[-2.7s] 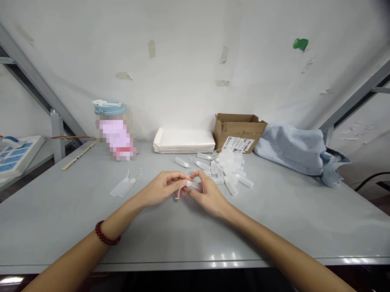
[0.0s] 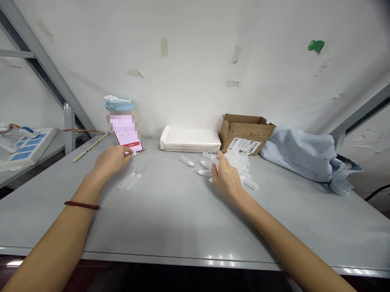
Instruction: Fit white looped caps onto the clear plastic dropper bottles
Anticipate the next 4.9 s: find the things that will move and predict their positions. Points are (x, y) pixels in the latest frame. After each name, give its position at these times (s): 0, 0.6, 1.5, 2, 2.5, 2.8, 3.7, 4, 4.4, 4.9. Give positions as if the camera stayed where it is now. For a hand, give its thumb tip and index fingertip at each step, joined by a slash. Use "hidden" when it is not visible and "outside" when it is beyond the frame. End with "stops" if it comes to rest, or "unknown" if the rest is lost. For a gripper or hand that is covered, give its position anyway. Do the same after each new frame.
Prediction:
clear plastic dropper bottle: (216, 166) (219, 181) stops
clear plastic dropper bottle: (134, 182) (134, 182) (145, 182) (194, 180) (195, 183) stops
left hand: (132, 157)/(132, 155) (135, 155)/(133, 156) (142, 158)/(136, 160) (190, 171)/(187, 173) (193, 175)/(192, 178) (193, 180)/(192, 182) (191, 183)/(193, 176) (193, 181)/(191, 183) (193, 180)/(185, 191) (192, 184)/(191, 190)
right hand: (215, 165)/(216, 152) (170, 188)/(171, 179) (140, 192)/(148, 176) (200, 195)/(190, 177) (198, 195)/(189, 180) (199, 196)/(189, 181) (193, 189)/(188, 179) (193, 188)/(188, 180) (196, 190)/(187, 185) (196, 193)/(187, 185)

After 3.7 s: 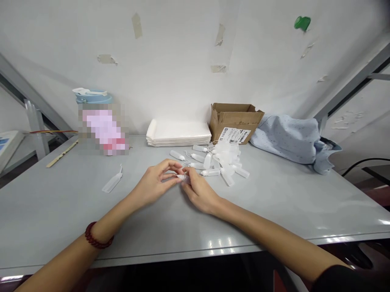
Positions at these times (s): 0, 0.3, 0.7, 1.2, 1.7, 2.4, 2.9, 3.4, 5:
clear plastic dropper bottle: (185, 178) (184, 177) (183, 177) (185, 178) (186, 178) (187, 181) (184, 171) (188, 173) (189, 166)
left hand: (182, 178)/(183, 170) (184, 176)/(182, 177) (183, 174)/(176, 186) (183, 179)/(183, 185) (184, 178)/(182, 185) (185, 180)/(185, 183) (178, 169)/(177, 177) (182, 174)/(182, 173) unknown
right hand: (185, 183)/(179, 173) (185, 182)/(179, 174) (188, 184)/(178, 180) (189, 187)/(178, 180) (190, 185)/(181, 170) (188, 187)/(186, 179) (187, 173)/(182, 170) (190, 164)/(199, 175) (190, 170)/(188, 165)

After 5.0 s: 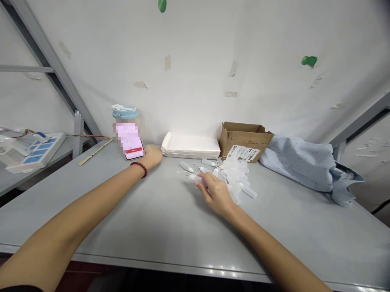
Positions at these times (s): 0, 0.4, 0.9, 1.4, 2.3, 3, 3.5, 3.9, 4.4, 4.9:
clear plastic dropper bottle: (197, 178) (198, 179) (204, 179) (213, 189) (213, 189) hidden hidden hidden hidden hidden
clear plastic dropper bottle: (128, 186) (128, 186) (128, 186) (128, 186) hidden (200, 181) (198, 178) (200, 181) (201, 182) (199, 192)
white looped cap: hidden hidden hidden (108, 241) (179, 191) (216, 177) (212, 176) (208, 180) (206, 179) hidden
right hand: (197, 182)/(195, 178) (198, 182)/(196, 177) (208, 171)/(208, 162) (139, 238)/(131, 220) (178, 189)/(172, 188) (214, 173)/(213, 172) (215, 175)/(212, 177) (207, 178)/(202, 178) (202, 182)/(199, 178) (200, 190)/(200, 194)

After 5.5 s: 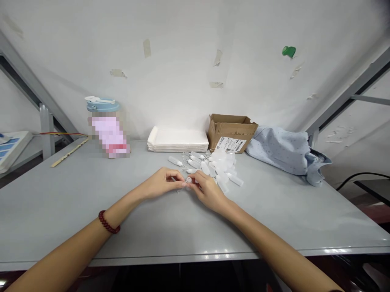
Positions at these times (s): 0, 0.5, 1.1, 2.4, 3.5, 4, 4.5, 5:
clear plastic dropper bottle: (188, 184) (188, 182) (187, 195) (190, 180) (197, 175) (195, 174) (194, 172) (192, 173)
white looped cap: hidden (196, 180) (195, 181) hidden hidden hidden (183, 172) (185, 173)
left hand: (187, 183)/(184, 188) (190, 185)/(187, 181) (189, 188)/(186, 186) (190, 176)/(189, 178) (196, 185)/(194, 176) (192, 184)/(192, 186) (186, 174)/(182, 172) (187, 175)/(184, 172)
right hand: (189, 184)/(187, 183) (190, 185)/(186, 178) (189, 185)/(185, 182) (187, 183)/(189, 183) (198, 168)/(196, 176) (194, 172)/(192, 177) (192, 175)/(196, 170) (190, 181)/(186, 164)

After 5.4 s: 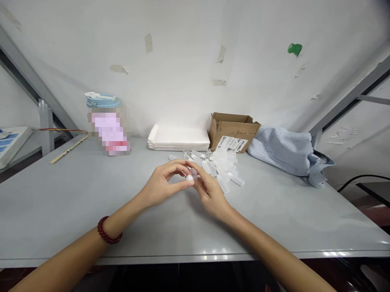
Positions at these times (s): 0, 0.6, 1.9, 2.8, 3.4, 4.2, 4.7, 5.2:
clear plastic dropper bottle: (194, 175) (190, 176) (193, 184) (193, 176) (195, 175) (194, 179) stops
white looped cap: (190, 178) (185, 169) (186, 177) (184, 172) (186, 174) (189, 180) (187, 180) (191, 180)
left hand: (192, 182)/(191, 178) (188, 170)/(186, 168) (187, 179)/(187, 172) (185, 173)/(185, 173) (188, 177)/(188, 175) (188, 183)/(192, 183) stops
right hand: (193, 181)/(187, 162) (192, 182)/(185, 166) (193, 176)/(194, 174) (191, 181)/(192, 174) (196, 175)/(193, 173) (196, 174)/(197, 177) (193, 176)/(192, 176) (197, 172)/(201, 180)

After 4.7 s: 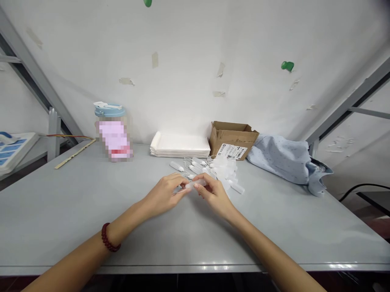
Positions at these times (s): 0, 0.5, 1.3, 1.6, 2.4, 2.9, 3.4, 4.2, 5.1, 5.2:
clear plastic dropper bottle: (196, 184) (197, 184) (209, 187) (209, 187) (200, 178) stops
white looped cap: (188, 187) (191, 187) (202, 185) (202, 185) (193, 177) stops
left hand: (190, 188)/(190, 190) (190, 189)/(190, 192) (178, 171)/(173, 153) (177, 172)/(175, 159) (181, 177)/(185, 180) (179, 176)/(184, 178) (183, 181)/(185, 182) (185, 181)/(186, 180) (185, 179)/(186, 181) (185, 177)/(186, 182)
right hand: (194, 183)/(193, 183) (197, 179)/(201, 187) (215, 168)/(229, 147) (215, 166)/(217, 152) (197, 180)/(193, 177) (200, 179)/(194, 173) (200, 179)/(194, 173) (201, 180)/(193, 174) (203, 177)/(196, 172) (203, 178)/(196, 172)

